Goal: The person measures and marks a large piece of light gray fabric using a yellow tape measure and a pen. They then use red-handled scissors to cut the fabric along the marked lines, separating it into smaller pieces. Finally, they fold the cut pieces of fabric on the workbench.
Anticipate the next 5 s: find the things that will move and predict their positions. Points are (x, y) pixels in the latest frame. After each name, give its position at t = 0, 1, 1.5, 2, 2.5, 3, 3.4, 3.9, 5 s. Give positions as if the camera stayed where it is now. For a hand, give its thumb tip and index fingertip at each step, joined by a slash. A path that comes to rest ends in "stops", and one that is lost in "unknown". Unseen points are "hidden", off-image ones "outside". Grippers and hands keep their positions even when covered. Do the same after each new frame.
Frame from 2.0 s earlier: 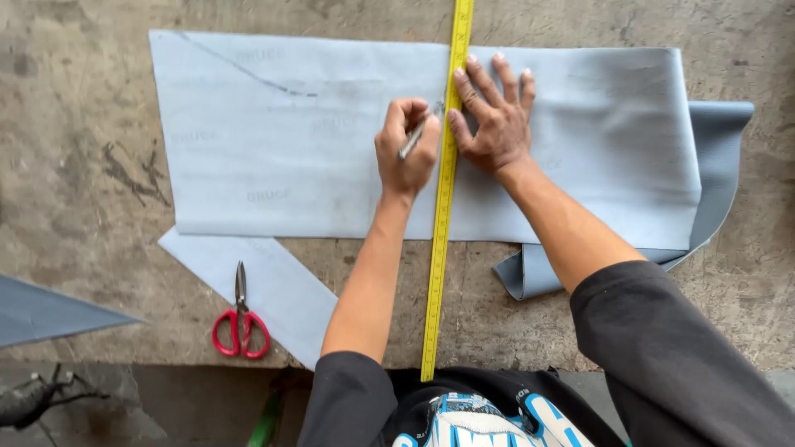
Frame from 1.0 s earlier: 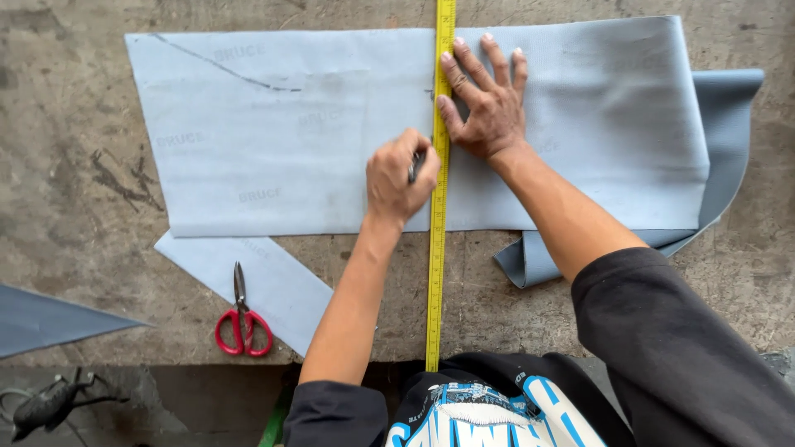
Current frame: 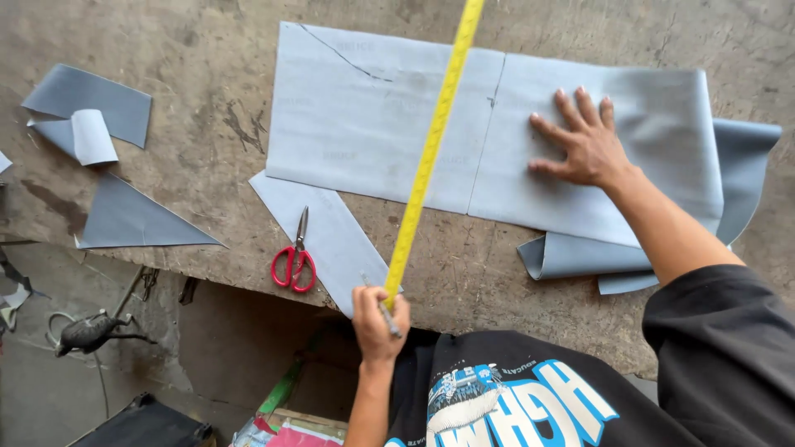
long yellow ruler: (455, 68) (132, 64) (136, 40) (230, 68) (287, 71) (331, 64) (340, 61) (347, 77) (347, 82)
silver pen: (384, 310) (144, 315) (177, 303) (257, 268) (320, 255) (355, 271) (349, 276) stops
large light gray marked fabric: (487, 134) (375, 89) (339, 69) (315, 84) (311, 100) (321, 111) stops
left hand: (394, 298)/(386, 300) (163, 301)/(150, 314) (192, 289)/(179, 297) (269, 255)/(262, 257) (328, 248)/(322, 245) (357, 266)/(361, 261) (352, 268)/(357, 264) (352, 271)/(352, 266) (355, 271)/(354, 270)
right hand: (532, 165)/(531, 118) (292, 40)/(323, 15) (388, 164)/(426, 126) (345, 220)/(367, 185) (377, 267)/(386, 215) (377, 178)/(391, 141) (352, 54)/(353, 23) stops

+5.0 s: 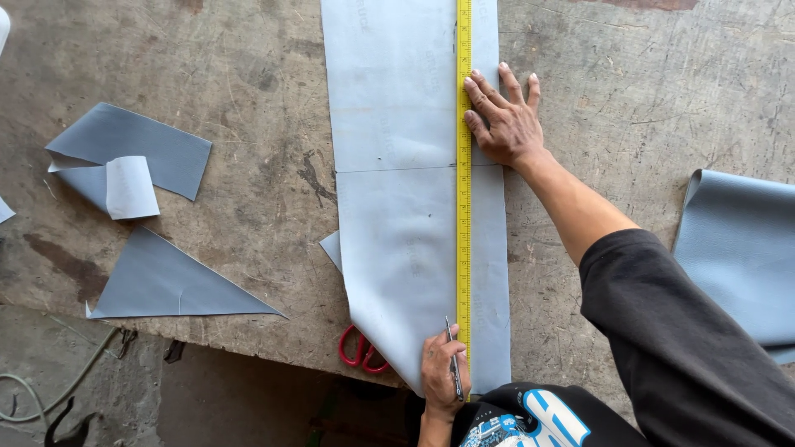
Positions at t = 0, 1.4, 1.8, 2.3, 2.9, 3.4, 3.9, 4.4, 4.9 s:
long yellow ruler: (463, 139) (463, 142) (463, 144) (464, 145) (464, 145) (462, 138) (460, 136) (479, 147) (494, 124)
silver pen: (453, 360) (455, 359) (455, 360) (455, 359) (439, 293) (432, 53) (443, 165) (418, 404) (442, 309)
left hand: (458, 349)/(461, 348) (461, 350)/(464, 349) (462, 349)/(464, 349) (461, 348)/(465, 349) (452, 281)/(452, 274) (438, 45)/(436, 46) (445, 158)/(447, 165) (437, 402)/(434, 393) (473, 341)/(465, 323)
right hand: (467, 113)/(465, 79) (465, 115)/(466, 80) (465, 114)/(466, 80) (465, 114)/(466, 80) (465, 114)/(465, 79) (464, 113)/(465, 78) (463, 111)/(463, 74) (492, 99)/(484, 67) (528, 279)/(540, 250)

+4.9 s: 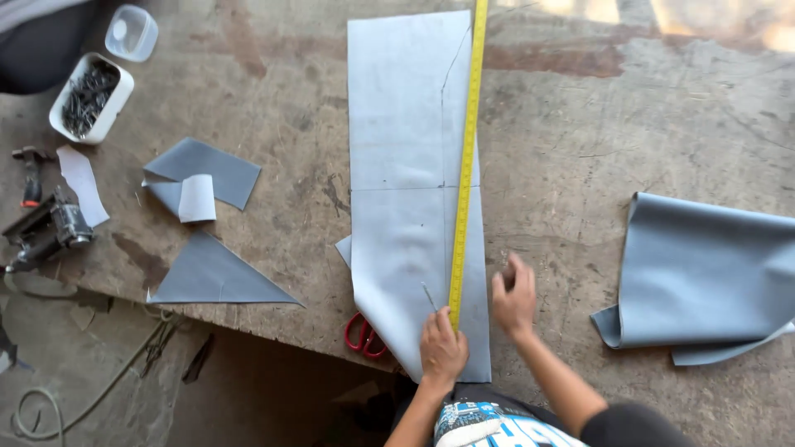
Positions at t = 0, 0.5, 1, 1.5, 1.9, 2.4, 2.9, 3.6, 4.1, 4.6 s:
long yellow ruler: (468, 155) (391, 241) (338, 245) (337, 217) (325, 206) (330, 197) stops
silver pen: (431, 302) (358, 321) (297, 319) (297, 290) (279, 294) (362, 297) (321, 306) (312, 344) (323, 357) (332, 326)
red-handled scissors: (366, 330) (366, 330) (366, 330) (366, 330) (366, 330) (380, 317) (348, 313) (336, 338) (347, 355) (356, 324)
large light gray marked fabric: (415, 189) (417, 190) (481, 210) (486, 215) (490, 230) (549, 335) (545, 323) (514, 275) (506, 277) (501, 277)
left hand: (456, 330)/(450, 313) (379, 326)/(378, 304) (325, 339)/(318, 318) (325, 304)/(318, 292) (309, 309)/(300, 296) (388, 333)/(371, 309) (350, 326)/(335, 307) (341, 349)/(328, 341) (359, 371)/(346, 361) (365, 343)/(347, 329)
right hand: (499, 275)/(509, 254) (460, 329)/(491, 301) (621, 369)/(687, 391) (544, 386)/(604, 419) (557, 418)/(583, 425) (605, 423)/outside (501, 297)/(552, 291) (468, 279)/(500, 250) (531, 281)/(555, 259) (519, 214)/(544, 205)

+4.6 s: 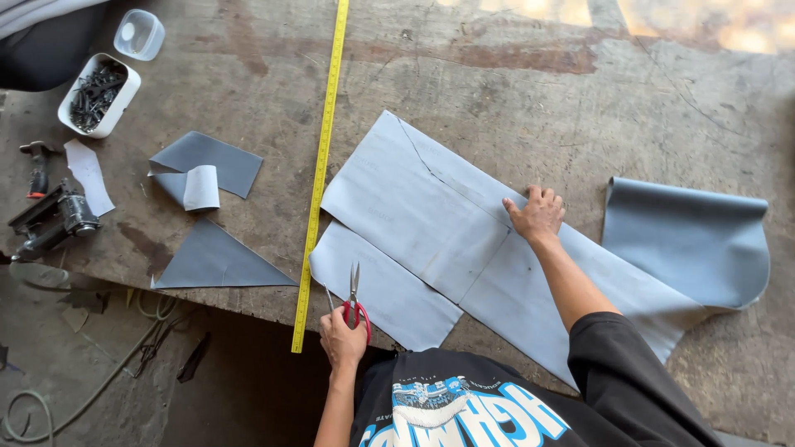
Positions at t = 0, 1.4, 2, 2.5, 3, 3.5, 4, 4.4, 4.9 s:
silver pen: (332, 305) (300, 281) stops
red-handled scissors: (354, 303) (468, 284) (478, 204) (420, 262) (432, 274) (444, 307) (456, 311) (451, 268) (384, 255)
large light gray marked fabric: (489, 258) (534, 292) (510, 258) (462, 245) (492, 238) (513, 260) (525, 242) (538, 258) (530, 253)
left hand: (363, 322)/(346, 309) (469, 310)/(456, 289) (468, 225)/(467, 207) (431, 282)/(411, 265) (454, 301)/(426, 279) (455, 331)/(445, 313) (491, 342)/(458, 302) (452, 276)/(444, 263) (383, 253)/(374, 252)
right hand: (505, 198)/(528, 190) (579, 369)/(588, 388) (535, 299)/(553, 292) (478, 299)/(468, 301) (523, 246)/(522, 242) (550, 288)/(529, 272) (512, 276)/(511, 254) (617, 281)/(598, 258) (594, 304)/(597, 295)

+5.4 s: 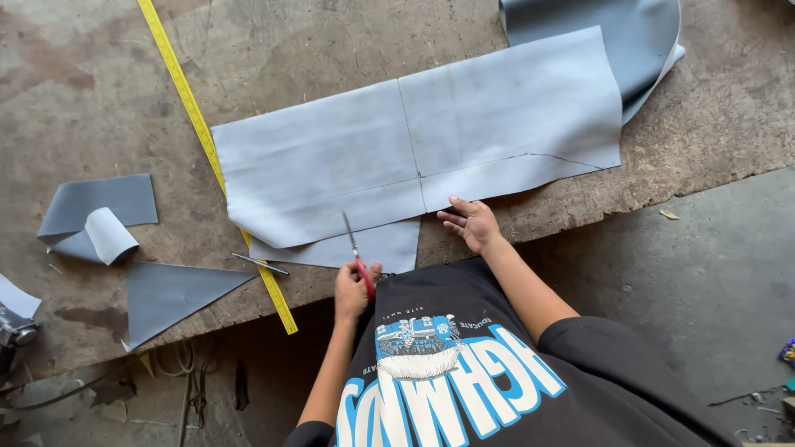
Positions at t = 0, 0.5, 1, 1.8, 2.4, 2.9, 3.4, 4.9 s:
red-handled scissors: (359, 260) (405, 258) (425, 260) (430, 232) (431, 231) (430, 224) (431, 217) (403, 231)
left hand: (383, 264)/(367, 267) (426, 262)/(418, 265) (439, 288)/(432, 276) (450, 254)/(443, 252) (446, 256)/(445, 257) (450, 246)/(447, 244) (447, 237)/(441, 237) (412, 261)/(406, 258)
right hand: (451, 196)/(463, 203) (432, 205)/(440, 209) (430, 204)/(440, 208) (426, 210)/(434, 215) (429, 211)/(437, 218) (429, 204)/(437, 207) (430, 202)/(439, 210) (429, 181)/(431, 190)

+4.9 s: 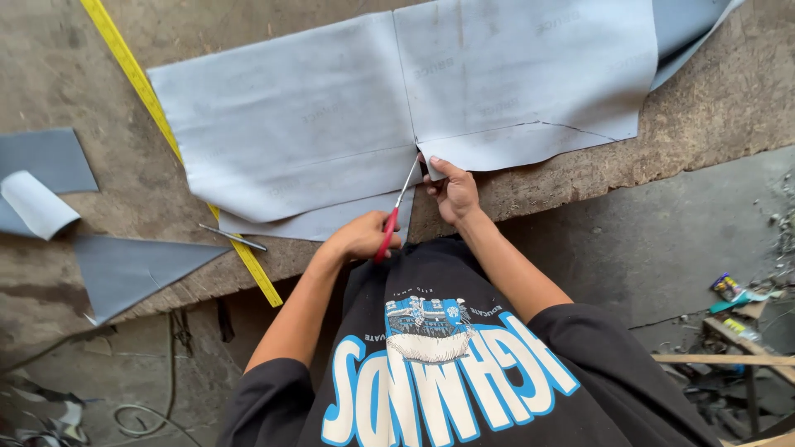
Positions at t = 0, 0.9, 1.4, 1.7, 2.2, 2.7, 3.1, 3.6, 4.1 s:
red-handled scissors: (396, 211) (380, 153) (382, 150) (384, 150) (397, 151) (394, 154) (390, 154) (399, 157) (409, 159)
left hand: (407, 249)/(398, 239) (364, 175)/(366, 180) (361, 170)/(368, 177) (367, 171)/(370, 176) (379, 170)/(391, 178) (371, 168)/(379, 174) (367, 166)/(368, 166) (372, 170)/(375, 166) (384, 173)/(390, 167)
right hand: (427, 155)/(430, 165) (439, 169)/(427, 150) (444, 170)/(432, 153) (443, 171)/(432, 163) (446, 169)/(431, 150) (442, 171)/(432, 153) (428, 176)/(433, 170) (427, 175)/(431, 174) (437, 163)/(436, 168)

